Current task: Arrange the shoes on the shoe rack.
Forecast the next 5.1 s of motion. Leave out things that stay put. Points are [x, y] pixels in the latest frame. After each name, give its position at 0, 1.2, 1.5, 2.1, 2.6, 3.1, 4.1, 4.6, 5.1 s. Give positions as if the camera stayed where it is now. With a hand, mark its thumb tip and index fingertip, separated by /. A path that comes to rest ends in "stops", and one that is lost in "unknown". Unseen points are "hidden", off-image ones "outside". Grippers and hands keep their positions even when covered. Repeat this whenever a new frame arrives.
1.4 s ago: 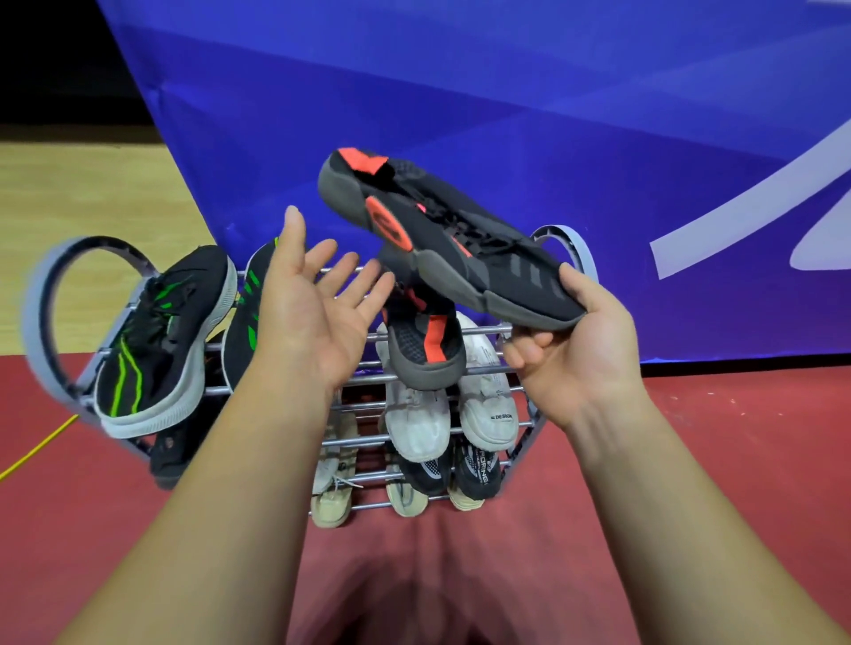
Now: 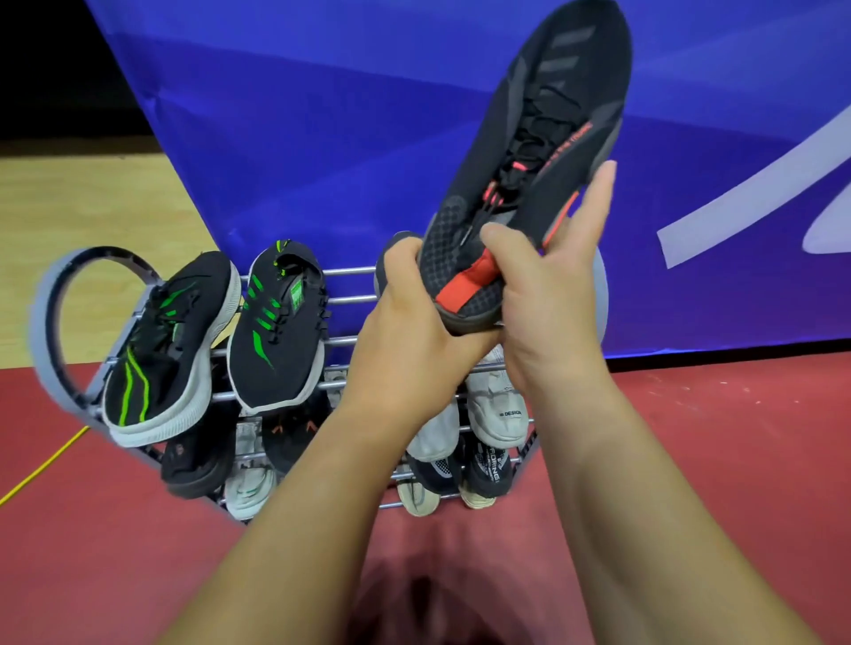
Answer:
black sneaker with orange heel tab: [529, 160] [497, 307] [497, 305] [493, 298] [499, 303] stops
black sneaker with orange heel tab: [395, 259] [423, 301] [424, 301] [426, 301] [415, 311] stops
black sneaker with green stripes: [170, 348] [170, 348] [170, 348] [170, 348] [170, 348] [167, 328] [165, 331] [152, 334] [153, 329]
black sneaker with green stripes: [278, 327] [278, 327] [278, 327] [278, 327] [278, 327] [230, 331] [234, 335] [235, 335] [230, 330]
left hand: [512, 325]/[440, 258] [476, 380]/[418, 318] [476, 381]/[419, 308] [477, 377]/[421, 312] [295, 308]/[285, 286] [186, 391]/[120, 343] [237, 401]/[169, 337] [227, 398]/[172, 339] [234, 400]/[158, 335]
right hand: [489, 232]/[599, 163] [488, 347]/[506, 305] [488, 374]/[516, 312] [487, 362]/[510, 301] [377, 288]/[366, 275] [259, 366]/[301, 363] [278, 382]/[302, 393] [279, 385]/[301, 396] [266, 385]/[268, 395]

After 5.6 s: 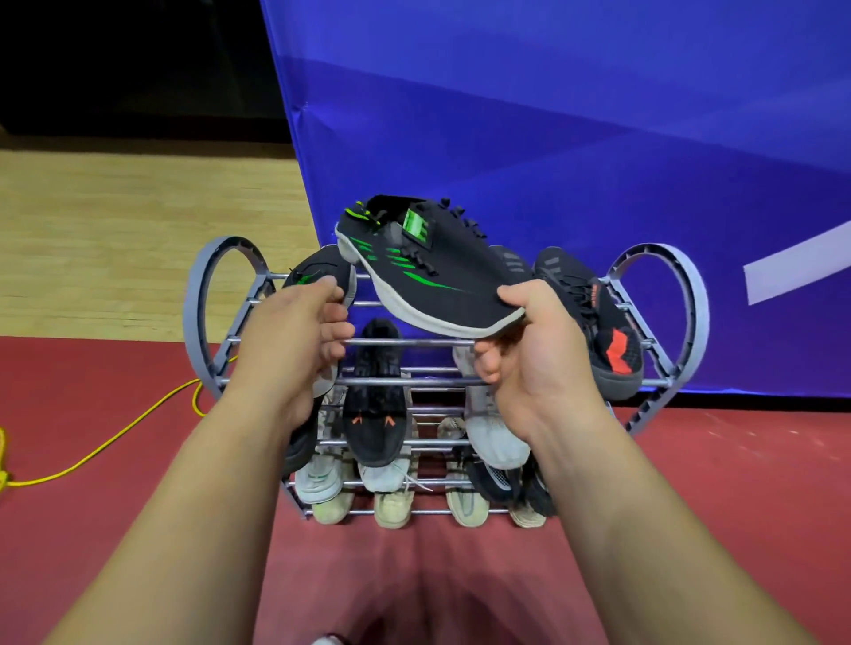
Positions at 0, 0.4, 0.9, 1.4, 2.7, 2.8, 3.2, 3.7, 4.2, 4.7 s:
black sneaker with green stripes: [319, 275] [317, 297] [312, 334] [312, 334] [290, 320] [290, 319] [289, 320] [298, 326] stops
black sneaker with green stripes: [428, 266] [444, 298] [463, 234] [439, 260] [380, 313] [377, 312] [371, 316] [374, 322] stops
left hand: [330, 280]/[342, 294] [294, 249]/[350, 249] [351, 289]/[382, 262] [441, 380]/[434, 384] [331, 395]/[295, 331] [330, 397]/[299, 333] [320, 391]/[293, 330] [321, 399]/[290, 344] [323, 404]/[292, 361] [487, 460]/[455, 474]
right hand: [496, 296]/[487, 316] [566, 299]/[539, 323] [535, 235]/[504, 251] [428, 297]/[462, 261] [344, 383]/[396, 299] [337, 381]/[400, 293] [331, 384]/[388, 303] [339, 399]/[381, 327] [363, 406]/[392, 341] [583, 513]/[595, 527]

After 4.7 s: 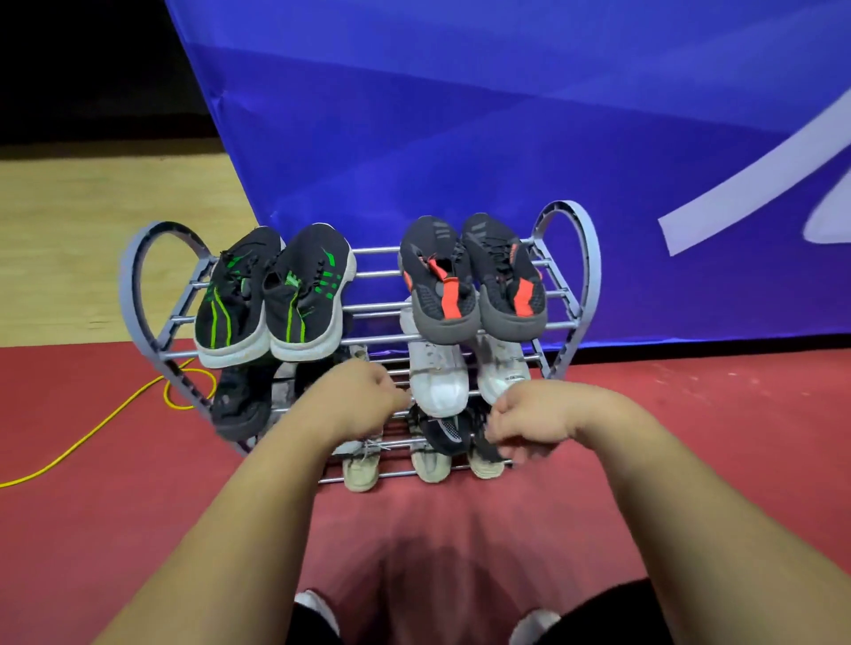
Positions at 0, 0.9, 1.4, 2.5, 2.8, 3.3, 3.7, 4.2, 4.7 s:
white sneaker with heel lettering: [436, 367] [438, 375] [428, 372] [424, 443] [436, 423] [445, 371] [430, 373] [430, 372] [445, 369]
white sneaker with heel lettering: [501, 364] [505, 368] [517, 372] [511, 367] [511, 367] [511, 367] [511, 367] [509, 368] [501, 368]
left hand: [406, 399]/[379, 414] [424, 400]/[424, 403] [415, 409]/[428, 400] [337, 440]/[359, 443] [367, 385]/[372, 389] [435, 380]/[440, 370] [436, 401]/[429, 390] [430, 407]/[425, 384] [440, 394]/[433, 376]
right hand: [496, 439]/[507, 450] [497, 385]/[495, 396] [519, 404]/[517, 409] [496, 382]/[481, 426] [491, 443]/[490, 467] [455, 395]/[442, 407] [467, 444]/[470, 461] [514, 387]/[506, 404] [496, 396]/[492, 404]

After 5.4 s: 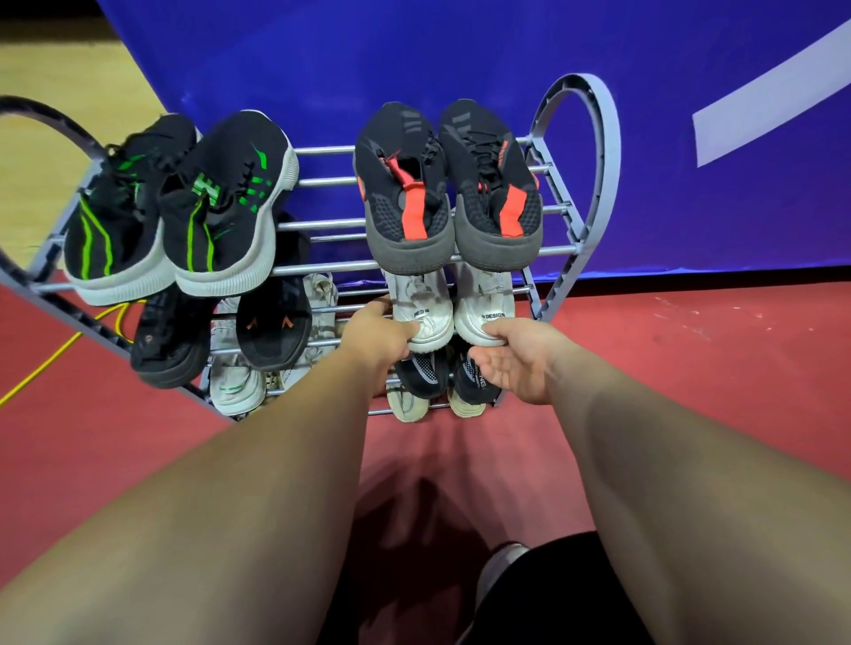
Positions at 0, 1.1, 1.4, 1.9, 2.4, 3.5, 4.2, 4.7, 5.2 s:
white sneaker with heel lettering: [420, 303] [407, 282] stops
black sneaker with gray sole: [172, 338] [172, 338] [172, 338] [160, 335] [185, 328] [133, 340] [35, 377] stops
black sneaker with gray sole and orange marks: [274, 314] [274, 314] [274, 314] [270, 320] [273, 322] [279, 313] [370, 357] [335, 377] [313, 411]
left hand: [415, 323]/[404, 306] [233, 424]/[232, 425] [142, 385]/[127, 381] [156, 365]/[181, 370] [198, 354]/[215, 355] [115, 344]/[128, 341] [172, 364]/[171, 376] [184, 374]/[181, 401] [181, 502]/[195, 519]
right hand: [479, 330]/[477, 341] [361, 357]/[373, 366] [282, 357]/[293, 370] [263, 347]/[261, 368] [269, 349]/[263, 357] [279, 325]/[270, 338] [443, 360]/[430, 385] [433, 391]/[391, 391] [379, 335]/[373, 345]

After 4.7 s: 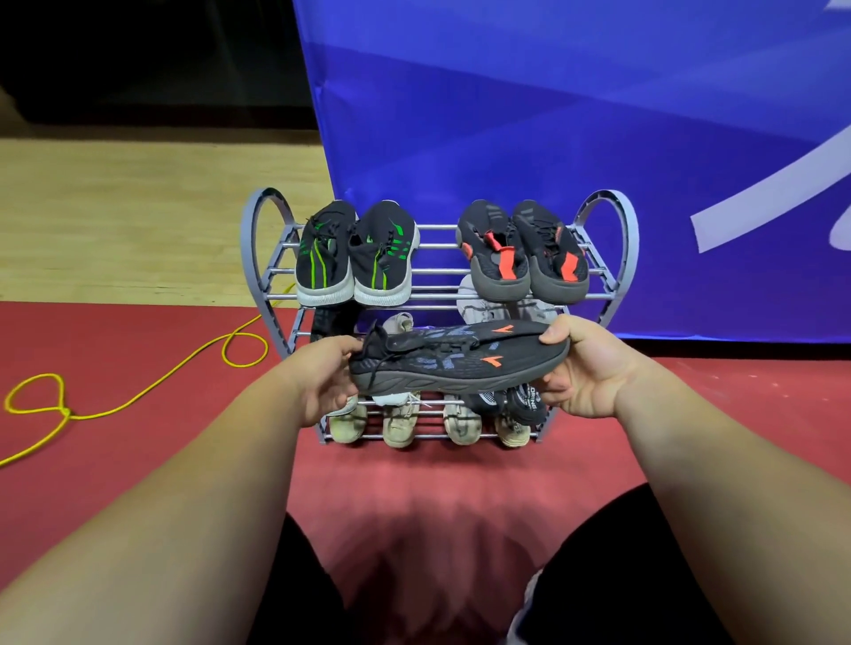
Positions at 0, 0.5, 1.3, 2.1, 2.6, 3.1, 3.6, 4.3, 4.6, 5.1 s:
black sneaker with gray sole and orange marks: [459, 356] [429, 390] [389, 335] [390, 337] [384, 338] [384, 339] [384, 330] stops
left hand: [365, 348]/[365, 363] [370, 419]/[372, 435] [341, 325]/[332, 336] [350, 348]/[320, 344] [354, 349]/[321, 346] [332, 360]/[313, 346] [415, 411]/[403, 411] [476, 403]/[471, 405] [464, 400]/[458, 403] [487, 397]/[484, 404]
right hand: [540, 346]/[507, 354] [474, 343]/[469, 351] [395, 343]/[396, 343] [372, 363]/[396, 345] [365, 361]/[389, 344] [376, 367]/[393, 351] [462, 413]/[475, 417] [579, 404]/[572, 405] [543, 401]/[541, 406] [553, 390]/[540, 394]

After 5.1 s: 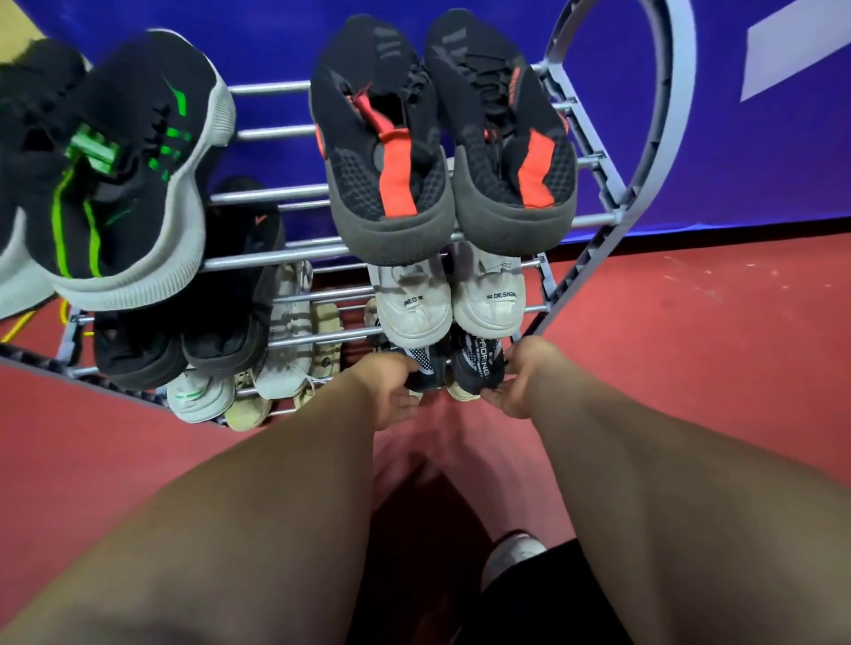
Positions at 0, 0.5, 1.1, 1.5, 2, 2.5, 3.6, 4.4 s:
black sneaker with white mesh pattern: [420, 364] [411, 361] [358, 392] [386, 474] [443, 462] [484, 523] [533, 409] [540, 363]
left hand: [418, 371]/[417, 376] [404, 379]/[414, 376] [313, 424]/[330, 426] [297, 477]/[309, 503] [290, 461]/[367, 434] outside/[382, 512] [406, 376]/[425, 387] [488, 371]/[488, 377]
right hand: [511, 356]/[494, 359] [509, 358]/[490, 361] [533, 391]/[521, 403] [545, 358]/[533, 380] [670, 325]/[586, 392] [679, 335]/[579, 440] [600, 409]/[578, 421] [580, 373]/[560, 375]

